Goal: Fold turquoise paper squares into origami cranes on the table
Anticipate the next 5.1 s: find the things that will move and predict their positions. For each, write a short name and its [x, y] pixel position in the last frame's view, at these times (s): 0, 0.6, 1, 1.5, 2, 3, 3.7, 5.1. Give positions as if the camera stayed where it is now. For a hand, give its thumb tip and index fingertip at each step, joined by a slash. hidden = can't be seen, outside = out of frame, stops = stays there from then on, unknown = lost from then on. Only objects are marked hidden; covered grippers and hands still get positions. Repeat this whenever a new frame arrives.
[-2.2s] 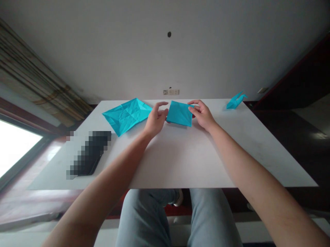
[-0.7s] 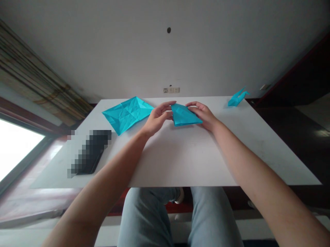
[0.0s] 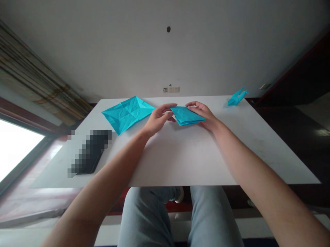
folded turquoise origami paper: [187, 116] [188, 117] [184, 122] [177, 120] [177, 123] [181, 119] [185, 101] [172, 124]
left hand: [175, 112]/[177, 106] [177, 112]/[178, 106] [175, 114]/[175, 111] [175, 111]/[170, 116] [172, 112]/[173, 113] [175, 113]/[170, 109] [171, 102]/[168, 108] [175, 108]/[171, 114]

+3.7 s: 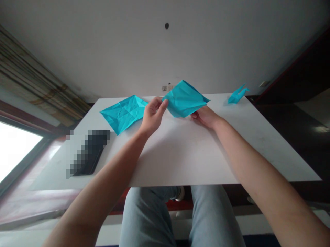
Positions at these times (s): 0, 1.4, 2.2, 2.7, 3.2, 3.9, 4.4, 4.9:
folded turquoise origami paper: [185, 99] [172, 123] [170, 110] [175, 110] [174, 108] [184, 109] [187, 108] [188, 108]
left hand: [171, 100]/[167, 107] [174, 106]/[171, 113] [163, 98]/[159, 106] [166, 99]/[161, 109] [164, 99]/[161, 109] [171, 101]/[167, 108] [175, 105]/[173, 110] [175, 110]/[175, 104]

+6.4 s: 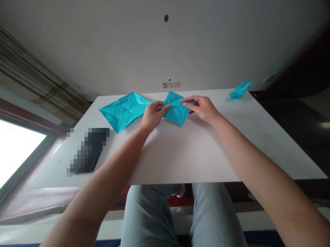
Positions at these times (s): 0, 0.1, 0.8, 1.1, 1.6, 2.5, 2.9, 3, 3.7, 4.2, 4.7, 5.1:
folded turquoise origami paper: [176, 109] [177, 108] [177, 103] [177, 107] [171, 107] [171, 107] [173, 109] [176, 110] [181, 101] [182, 105] [181, 112] [179, 110]
left hand: [173, 105]/[168, 106] [171, 104]/[165, 99] [176, 111]/[173, 101] [176, 113]/[169, 100] [171, 108]/[159, 98] unknown
right hand: [180, 105]/[179, 102] [181, 103]/[180, 101] [187, 99]/[185, 97] [183, 108]/[183, 102] [180, 119]/[177, 106] [184, 115]/[180, 109] [180, 112]/[182, 110] [180, 110]/[185, 109] [185, 104]/[188, 100] [185, 107]/[190, 100] [184, 105]/[187, 96] [183, 104]/[186, 100]

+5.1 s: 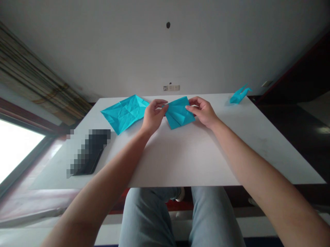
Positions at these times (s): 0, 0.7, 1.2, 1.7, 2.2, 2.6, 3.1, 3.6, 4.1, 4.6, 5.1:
folded turquoise origami paper: [179, 113] [176, 114] [178, 118] [182, 130] [182, 131] [180, 124] [179, 126] [178, 121] [175, 112] [177, 109] [176, 105]
left hand: [168, 106]/[167, 103] [174, 108]/[171, 108] [176, 107]/[173, 113] [184, 113]/[173, 122] [184, 114]/[174, 123] [181, 111]/[175, 119] [183, 112]/[177, 119] [180, 110]/[172, 115] [173, 102]/[164, 110] [168, 99]/[160, 108] [169, 97]/[178, 108]
right hand: [184, 107]/[187, 103] [182, 111]/[177, 111] [178, 119]/[177, 103] [179, 113]/[183, 115] [179, 114]/[184, 114] [181, 116]/[182, 111] [179, 122]/[180, 112] [178, 122]/[179, 109] [172, 119]/[173, 112] [179, 111]/[181, 109] [182, 110]/[182, 109]

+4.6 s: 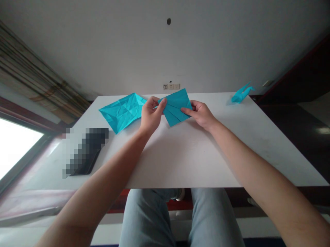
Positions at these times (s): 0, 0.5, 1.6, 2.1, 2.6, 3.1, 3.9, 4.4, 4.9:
folded turquoise origami paper: [177, 108] [177, 104] [176, 112] [176, 117] [175, 121] [175, 124] [182, 112] [178, 114] [178, 112]
left hand: [169, 97]/[160, 106] [170, 95]/[178, 106] [172, 102]/[171, 104] [167, 103]/[166, 104] [178, 108]/[170, 103] [178, 107]/[171, 109] [178, 108]/[175, 106] [178, 107]/[170, 112] [178, 107]/[173, 107]
right hand: [179, 109]/[181, 108] [183, 109]/[182, 108] [181, 108]/[179, 102] [184, 110]/[178, 112] [177, 117]/[179, 112] [176, 123]/[180, 120] [178, 112]/[186, 111] [174, 120]/[177, 117] [175, 119]/[179, 112]

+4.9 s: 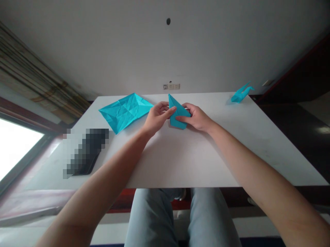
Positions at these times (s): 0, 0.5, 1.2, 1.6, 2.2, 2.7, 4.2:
folded turquoise origami paper: [178, 113] [176, 108] [176, 107] [176, 107] [178, 103] [178, 102] [178, 105]
left hand: [178, 107]/[173, 107] [176, 110]/[173, 108] [177, 114]/[171, 102] [172, 107]/[169, 102] [170, 104]/[168, 106] [171, 107]/[169, 107] [167, 107]/[165, 103]
right hand: [174, 119]/[178, 112] [179, 112]/[179, 109] [179, 115]/[181, 103] [180, 109]/[184, 103] [184, 106]/[189, 104] [183, 108]/[190, 106] [185, 102]/[190, 101]

